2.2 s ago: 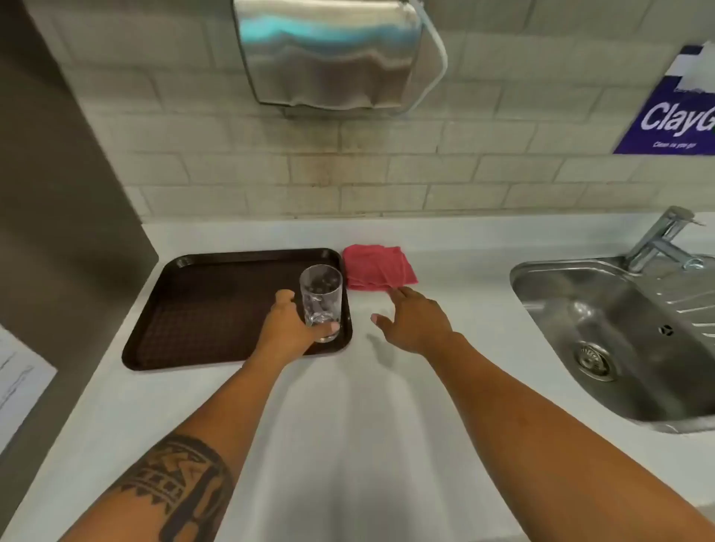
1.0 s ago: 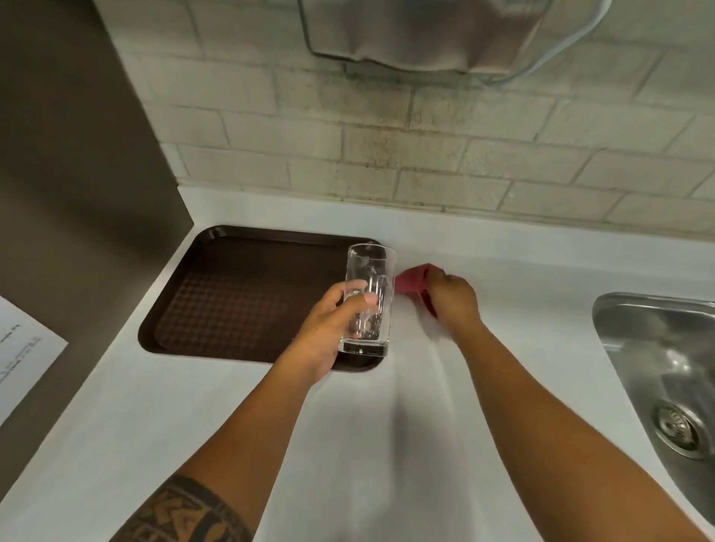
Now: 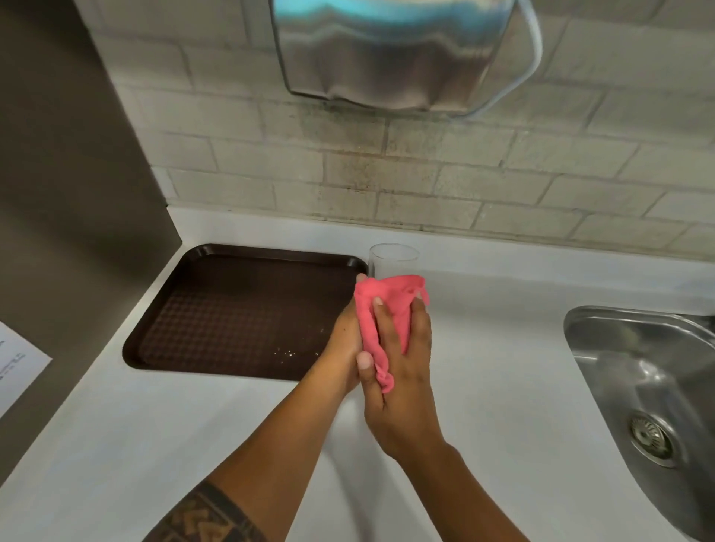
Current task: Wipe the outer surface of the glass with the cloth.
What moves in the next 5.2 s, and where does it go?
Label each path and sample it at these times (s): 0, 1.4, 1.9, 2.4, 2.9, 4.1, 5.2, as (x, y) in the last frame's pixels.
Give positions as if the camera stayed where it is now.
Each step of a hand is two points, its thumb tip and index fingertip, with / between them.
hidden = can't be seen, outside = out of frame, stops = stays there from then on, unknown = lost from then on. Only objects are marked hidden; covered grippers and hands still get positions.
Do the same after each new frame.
clear drinking glass: hidden (392, 281) (401, 290) (399, 280) (394, 291) (401, 285) (410, 296)
pink cloth: (390, 315) (413, 281) (408, 229) (408, 318) (420, 322) (392, 323) (422, 238)
right hand: (366, 348)/(380, 297) (398, 294)/(433, 255) (392, 237)/(417, 192) (398, 324)/(430, 275) (406, 309)/(427, 279) (374, 342)/(392, 286) (415, 237)/(439, 198)

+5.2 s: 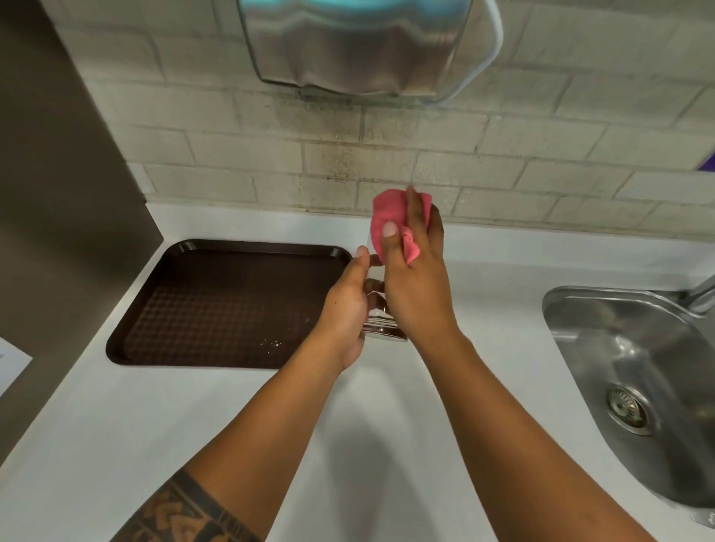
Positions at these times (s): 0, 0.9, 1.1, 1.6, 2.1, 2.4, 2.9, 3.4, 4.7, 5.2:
clear drinking glass: (389, 279) (393, 275) (396, 275) (391, 275) (379, 259) (386, 259) (379, 263) (383, 242) (397, 268) (394, 258)
pink cloth: (398, 222) (406, 288) (405, 291) (395, 238) (397, 290) (386, 280) (409, 256) (370, 261) (411, 294) (393, 248)
left hand: (361, 251)/(392, 258) (366, 263)/(390, 273) (374, 264)/(394, 277) (357, 244)/(395, 250) (348, 229)/(389, 261) (357, 241)/(407, 273) (352, 231)/(390, 264) (352, 226)/(399, 247) (369, 244)/(403, 268) (366, 245)/(399, 249)
right hand: (389, 221)/(412, 182) (394, 296)/(423, 256) (397, 305)/(420, 263) (374, 252)/(408, 197) (385, 295)/(419, 250) (364, 297)/(387, 238) (405, 253)/(404, 234) (353, 275)/(374, 217) (391, 302)/(431, 255) (376, 263)/(394, 204)

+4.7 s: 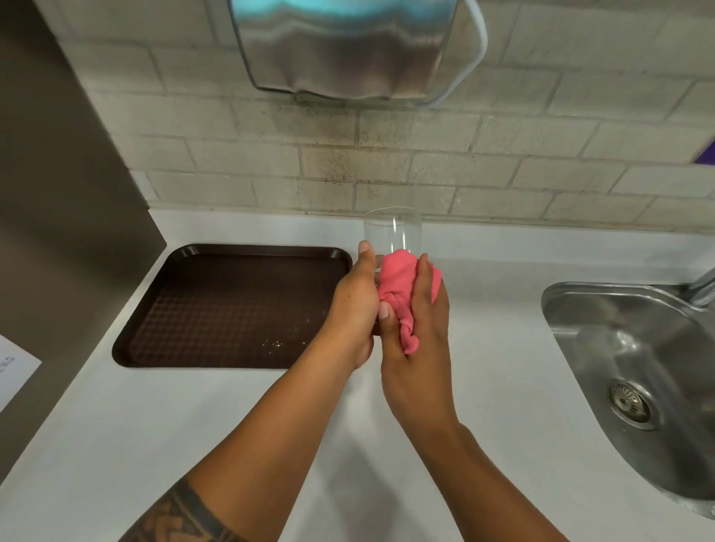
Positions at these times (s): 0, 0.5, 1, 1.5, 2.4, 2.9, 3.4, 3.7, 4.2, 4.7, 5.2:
pink cloth: (404, 291) (385, 246) (418, 227) (388, 288) (384, 285) (425, 273) (427, 311) (418, 294) (410, 289) (413, 264) (404, 215)
left hand: (364, 244)/(398, 266) (361, 245)/(393, 248) (360, 242)/(397, 263) (367, 263)/(400, 286) (365, 249)/(400, 275) (348, 243)/(389, 261) (362, 248)/(394, 262) (367, 236)/(405, 257) (365, 249)/(420, 274) (354, 226)/(402, 257) (370, 235)/(415, 251)
right hand: (385, 299)/(424, 252) (369, 261)/(385, 204) (411, 205)/(440, 189) (374, 304)/(380, 253) (371, 295)/(377, 240) (420, 254)/(416, 232) (410, 296)/(443, 253) (395, 308)/(452, 255) (383, 311)/(378, 259) (409, 267)/(433, 223) (393, 213)/(418, 164)

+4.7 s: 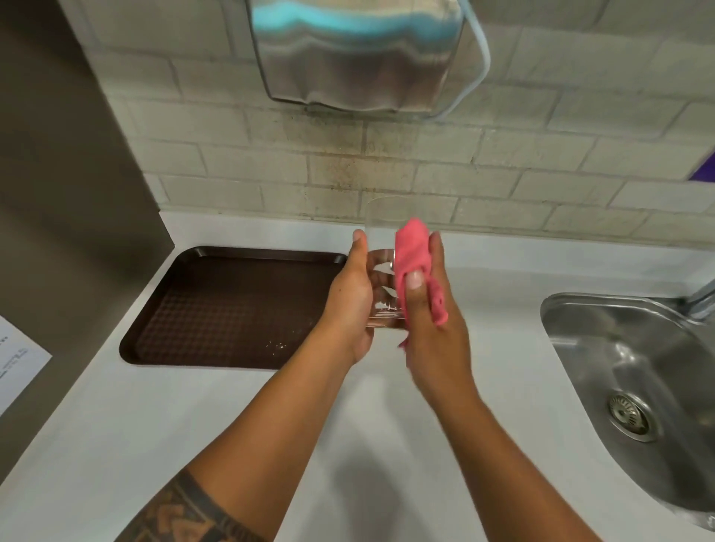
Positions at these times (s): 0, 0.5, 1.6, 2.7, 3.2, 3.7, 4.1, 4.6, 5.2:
clear drinking glass: (392, 264) (404, 276) (390, 259) (385, 264) (408, 270) (395, 256) (406, 269) (401, 248) (395, 251)
pink cloth: (417, 268) (409, 221) (423, 251) (403, 279) (419, 205) (387, 274) (424, 217) (395, 278) (425, 261)
left hand: (360, 231)/(405, 262) (375, 240)/(418, 257) (359, 228)/(404, 255) (354, 239)/(399, 258) (375, 240)/(406, 252) (369, 259)/(397, 264) (375, 235)/(407, 251) (372, 235)/(404, 256) (361, 222)/(394, 235)
right hand: (413, 270)/(437, 229) (399, 219)/(423, 173) (424, 228)/(426, 214) (390, 294)/(411, 257) (417, 200)/(416, 180) (379, 285)/(389, 238) (421, 199)/(435, 174) (389, 285)/(398, 242) (433, 243)/(404, 246)

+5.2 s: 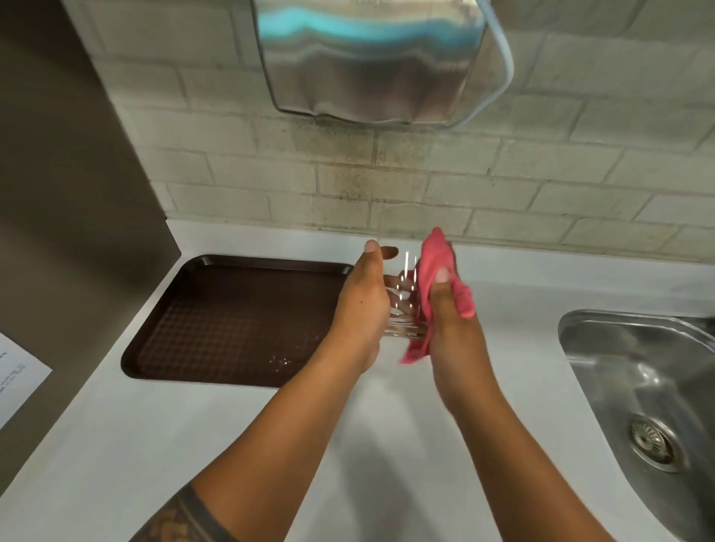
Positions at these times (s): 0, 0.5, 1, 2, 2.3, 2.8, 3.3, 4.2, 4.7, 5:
clear drinking glass: (406, 272) (416, 276) (417, 277) (412, 271) (415, 283) (406, 268) (407, 295) (411, 275) (387, 267) (373, 265)
pink cloth: (438, 285) (431, 332) (418, 302) (408, 320) (420, 243) (400, 307) (428, 242) (440, 292) (428, 346) (436, 346)
left hand: (369, 240)/(404, 254) (378, 251)/(405, 261) (384, 265)/(423, 290) (380, 243)/(406, 269) (390, 255)/(435, 274) (374, 242)/(406, 274) (379, 256)/(410, 281) (422, 239)/(418, 269) (387, 238)/(388, 268) (389, 257)/(359, 255)
right hand: (446, 268)/(415, 266) (437, 302)/(458, 271) (406, 309)/(431, 255) (396, 332)/(440, 279) (405, 245)/(433, 192) (392, 317)/(422, 264) (425, 226)/(448, 197) (407, 298)/(425, 278) (422, 314)/(418, 300) (428, 331)/(422, 315)

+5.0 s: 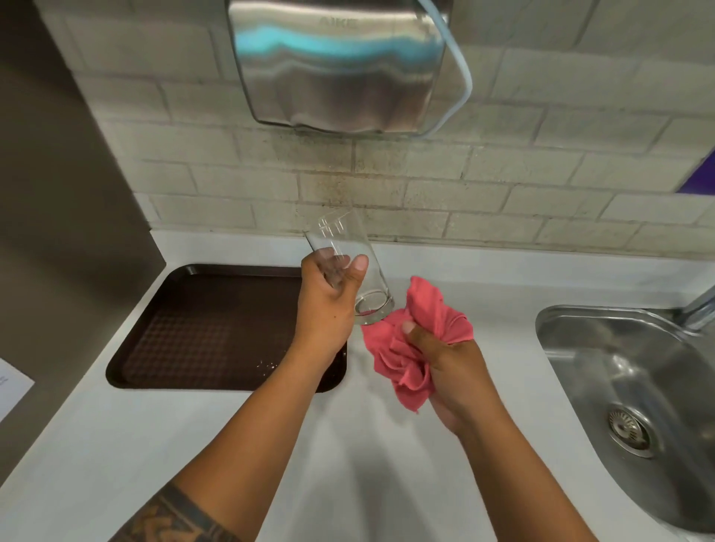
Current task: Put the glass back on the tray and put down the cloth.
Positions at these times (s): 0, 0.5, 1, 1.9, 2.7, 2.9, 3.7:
clear drinking glass: (352, 266) (329, 299) (318, 319) stops
pink cloth: (416, 341) (429, 309) (417, 308) (421, 338) (394, 373) (394, 370) (386, 295)
left hand: (367, 258)/(340, 257) (353, 311)/(323, 282) (345, 332)/(307, 301) (399, 302)/(390, 300) (384, 408)/(375, 362) (392, 395)/(376, 355) (374, 320)/(368, 286)
right hand: (407, 327)/(402, 313) (434, 287)/(431, 276) (419, 283)/(412, 276) (448, 276)/(439, 308) (395, 406)/(403, 368) (392, 399)/(403, 363) (380, 327)/(392, 291)

